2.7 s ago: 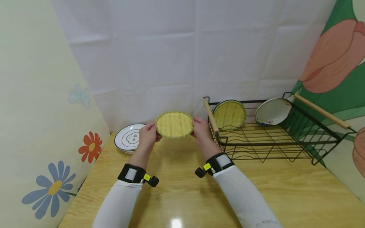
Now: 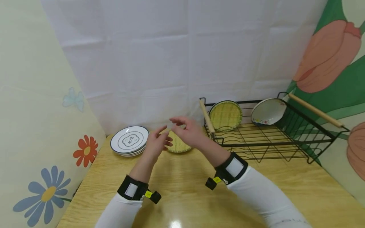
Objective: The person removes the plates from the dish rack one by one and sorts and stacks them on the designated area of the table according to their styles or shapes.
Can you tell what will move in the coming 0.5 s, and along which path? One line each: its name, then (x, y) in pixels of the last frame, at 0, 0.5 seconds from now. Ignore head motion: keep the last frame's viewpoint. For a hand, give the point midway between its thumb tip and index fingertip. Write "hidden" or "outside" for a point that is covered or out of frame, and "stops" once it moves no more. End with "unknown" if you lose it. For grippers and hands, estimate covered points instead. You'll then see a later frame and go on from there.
right hand: (178, 122) (205, 89)

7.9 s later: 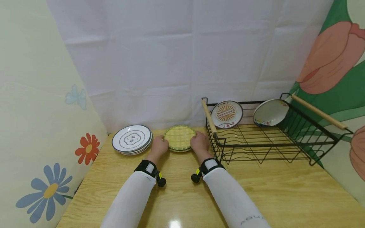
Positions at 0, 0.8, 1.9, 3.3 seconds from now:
left hand: (172, 139) (171, 138) (183, 126) (191, 132)
right hand: (203, 133) (202, 132) (195, 117) (235, 102)

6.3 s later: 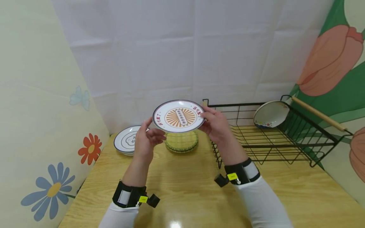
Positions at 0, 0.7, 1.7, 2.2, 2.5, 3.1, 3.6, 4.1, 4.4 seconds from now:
white plate with orange sunburst: (179, 117) (175, 123) (178, 122) (182, 133) (181, 136) stops
left hand: (158, 119) (159, 121) (167, 122) (174, 133) (174, 138) (174, 139) (171, 137) (173, 125) (176, 124)
right hand: (208, 109) (204, 116) (203, 117) (206, 127) (204, 130) (204, 133) (202, 132) (190, 122) (207, 103)

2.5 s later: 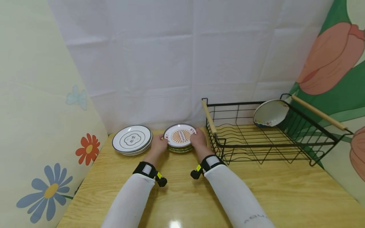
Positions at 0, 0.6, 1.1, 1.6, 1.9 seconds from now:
left hand: (173, 137) (173, 139) (170, 136) (172, 124) (175, 123)
right hand: (203, 130) (204, 133) (201, 131) (189, 122) (206, 102)

